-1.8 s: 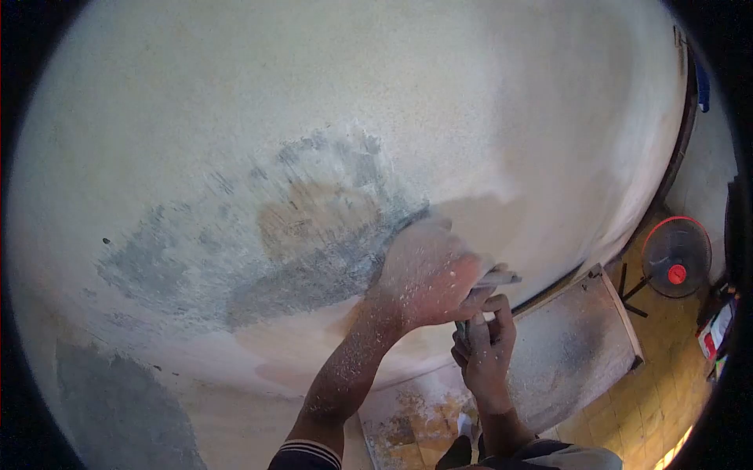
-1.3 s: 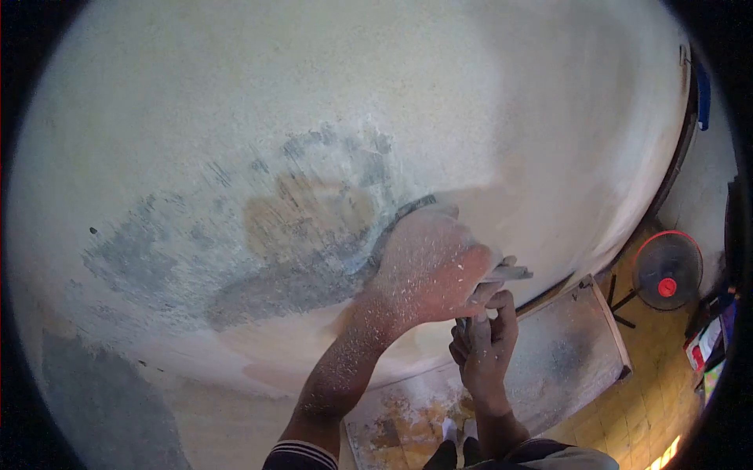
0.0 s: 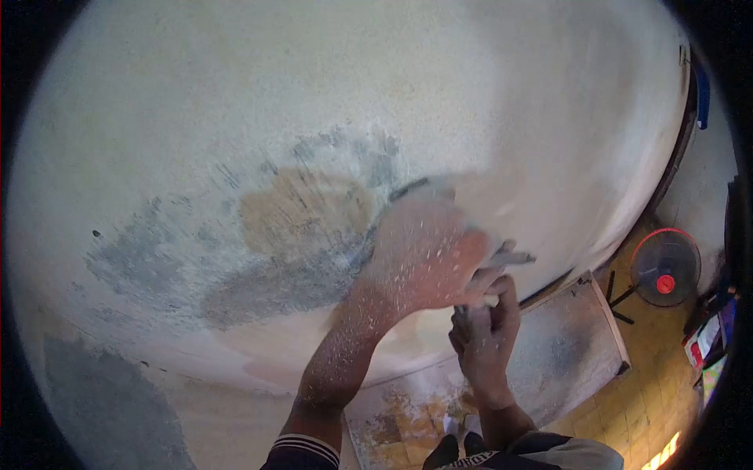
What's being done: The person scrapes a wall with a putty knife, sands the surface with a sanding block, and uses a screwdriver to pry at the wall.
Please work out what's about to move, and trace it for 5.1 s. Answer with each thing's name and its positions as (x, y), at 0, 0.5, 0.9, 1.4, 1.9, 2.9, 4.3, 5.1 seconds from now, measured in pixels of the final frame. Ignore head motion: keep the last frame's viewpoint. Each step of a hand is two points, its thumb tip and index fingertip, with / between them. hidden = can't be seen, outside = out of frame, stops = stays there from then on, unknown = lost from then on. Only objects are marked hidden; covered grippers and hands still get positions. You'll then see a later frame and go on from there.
metal putty knife with teal handle: (411, 190) (414, 199) (420, 177) (424, 182) (425, 193) (415, 140) (412, 152) (407, 140)
slim gray screwdriver-like tool: (508, 260) (511, 262) (525, 244) (522, 249) (525, 256) (536, 214) (521, 233) (523, 222)
left hand: (491, 282)/(475, 249) (492, 273)/(470, 246) (500, 269)/(477, 241) (505, 275)/(480, 246) (508, 267)/(477, 246) (511, 252)/(478, 216) (500, 255)/(467, 235) (499, 245)/(468, 219)
right hand: (474, 301)/(477, 302) (481, 295)/(483, 299) (491, 284)/(491, 289) (491, 291)/(492, 297) (495, 291)/(494, 297) (495, 266)/(500, 269) (476, 287)/(481, 286) (479, 277)/(487, 274)

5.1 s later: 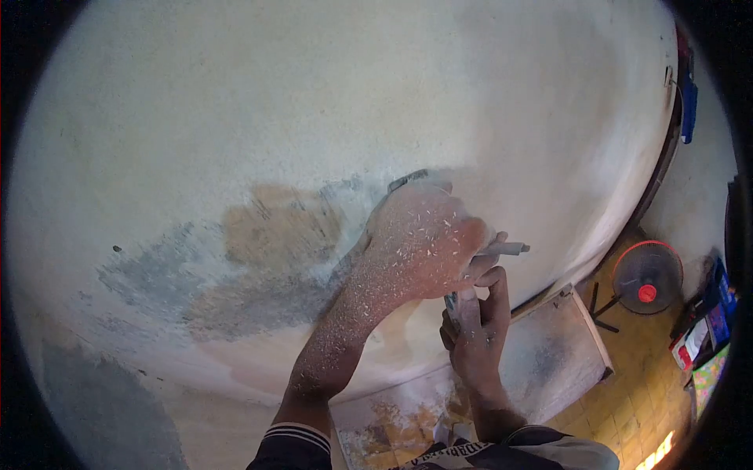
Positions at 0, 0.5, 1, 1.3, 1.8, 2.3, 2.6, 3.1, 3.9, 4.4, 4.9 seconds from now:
metal putty knife with teal handle: (408, 181) (402, 187) (399, 204) (397, 184) (411, 196) (416, 175) (414, 148) (448, 405) (448, 326) (425, 279) (429, 255)
slim gray screwdriver-like tool: (501, 249) (502, 242) (502, 257) (502, 240) (499, 254) (511, 241) (511, 212) (405, 410) (412, 405) (480, 326) (488, 305)
left hand: (481, 268)/(456, 246) (484, 268)/(454, 244) (487, 273)/(456, 254) (479, 267)/(450, 248) (487, 264)/(452, 245) (496, 251)/(466, 231) (495, 228)/(469, 206) (414, 405)/(416, 396) (435, 387)/(441, 368) (472, 315)/(466, 312) (486, 302)/(473, 299)
right hand: (465, 293)/(471, 291) (471, 284)/(477, 282) (468, 304)/(476, 300) (463, 304)/(469, 300) (463, 292)/(468, 292) (469, 286)/(476, 288) (469, 268)/(469, 265) (463, 419)/(466, 406) (460, 354)/(464, 333) (462, 335)/(470, 324) (461, 322)/(470, 320)

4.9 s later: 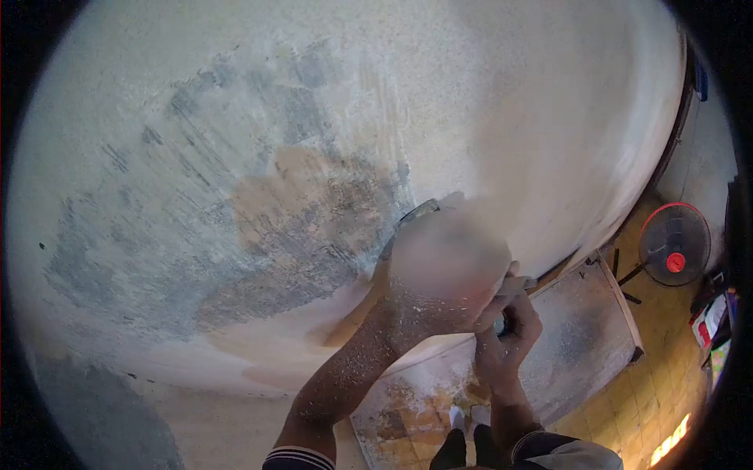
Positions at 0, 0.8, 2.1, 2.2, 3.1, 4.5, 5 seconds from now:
metal putty knife with teal handle: (419, 213) (419, 256) (412, 236) (414, 248) (425, 225) (417, 234) (416, 234)
slim gray screwdriver-like tool: (514, 286) (508, 305) (507, 290) (500, 301) (515, 279) (516, 285) (515, 287)
left hand: (511, 282)/(490, 277) (503, 296)/(480, 302) (493, 293)/(473, 292) (496, 298)/(475, 296) (508, 282)/(482, 279) stops
right hand: (474, 311)/(487, 308) (472, 330)/(483, 326) (460, 325)/(470, 323) (460, 332)/(468, 329) (471, 314)/(477, 315) (478, 317)/(480, 321) (472, 318)/(476, 321)

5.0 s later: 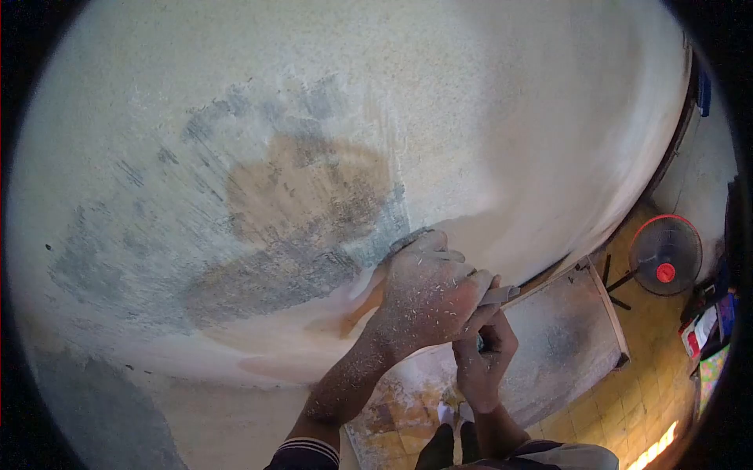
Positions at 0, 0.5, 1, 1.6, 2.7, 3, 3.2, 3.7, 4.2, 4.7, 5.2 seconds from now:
metal putty knife with teal handle: (409, 241) (409, 232) (402, 225) (403, 236) (413, 234) (413, 225) (407, 214) (406, 194) (409, 183) (401, 143) (412, 224)
slim gray screwdriver-like tool: (499, 295) (505, 290) (501, 283) (503, 279) (514, 281) (514, 273) (520, 265) (532, 248) (534, 234) (553, 205) (510, 282)
left hand: (493, 295)/(468, 289) (497, 290)/(474, 276) (498, 284)/(470, 278) (499, 278)/(474, 267) (506, 283)/(484, 263) (506, 281)/(484, 258) (512, 269)/(486, 246) (518, 261)/(492, 240) (516, 255)/(483, 233) (522, 244)/(493, 216) (510, 276)/(489, 255)
right hand: (458, 321)/(462, 323) (459, 317)/(463, 318) (455, 315)/(461, 315) (466, 312)/(469, 315) (476, 310)/(479, 315) (478, 302)/(480, 305) (480, 291)/(481, 295) (483, 291)/(485, 293) (483, 281)/(485, 282) (500, 261)/(496, 266) (474, 305)/(479, 297)

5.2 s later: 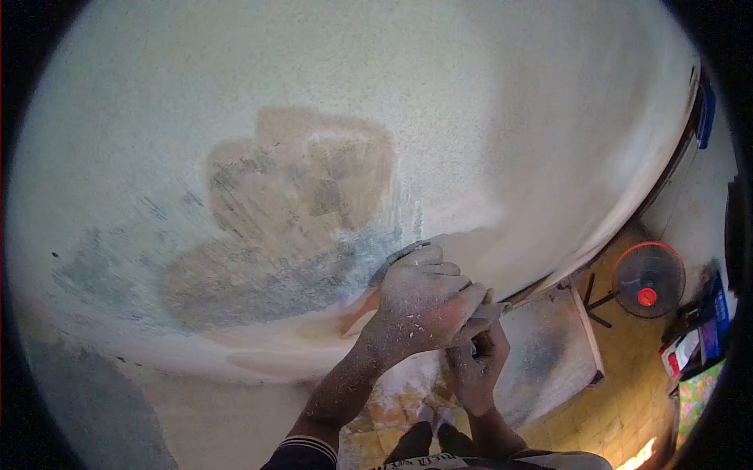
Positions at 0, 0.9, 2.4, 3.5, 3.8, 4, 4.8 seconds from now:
metal putty knife with teal handle: (406, 253) (398, 227) (436, 381) (365, 375) (375, 359) (394, 319) (402, 218)
slim gray screwdriver-like tool: (488, 311) (499, 293) (443, 377) (405, 414) (418, 403) (448, 380) (500, 304)
left hand: (489, 307)/(472, 286) (478, 311)/(462, 286) (445, 381)/(434, 382) (398, 406)/(398, 404) (425, 395)/(424, 387) (455, 373)/(452, 366) (489, 300)/(465, 287)
right hand: (456, 328)/(460, 320) (452, 325)/(453, 328) (450, 403)/(456, 385) (400, 426)/(410, 407) (413, 420)/(428, 401) (440, 398)/(452, 382) (455, 329)/(466, 312)

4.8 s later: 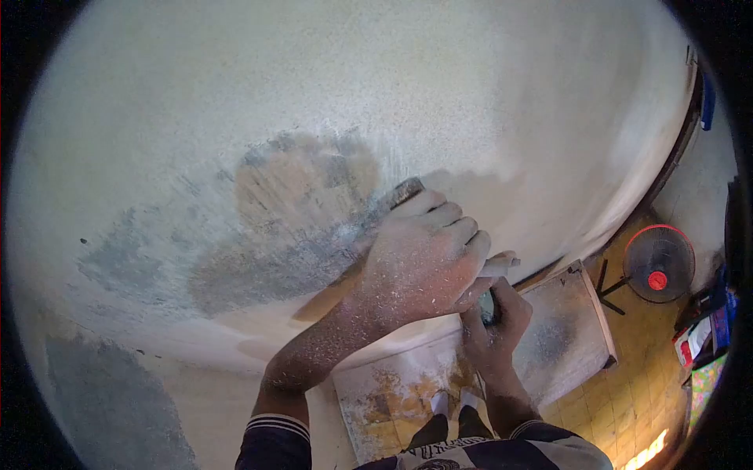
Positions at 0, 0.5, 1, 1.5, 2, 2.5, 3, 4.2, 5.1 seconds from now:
metal putty knife with teal handle: (406, 193) (404, 205) (483, 308) (484, 302) (483, 304) (398, 188) (393, 183) hidden (408, 123)
slim gray screwdriver-like tool: (498, 267) (485, 279) (493, 271) (497, 259) (502, 261) (495, 253) (497, 241) (505, 253) (519, 215)
left hand: (488, 263)/(465, 252) (483, 269)/(459, 261) (480, 271)/(462, 261) (484, 260)/(465, 249) (485, 260)/(461, 255) (480, 249)/(463, 245) (481, 241)/(461, 238) (488, 250)/(471, 239) (486, 223)/(458, 220)
right hand: (459, 294)/(469, 278) (451, 297)/(462, 293) (456, 301)/(463, 308) (461, 291)/(461, 292) (455, 298)/(457, 292) (454, 294)/(452, 291) (461, 283)/(459, 281) (477, 273)/(464, 297) (469, 254)/(447, 272)

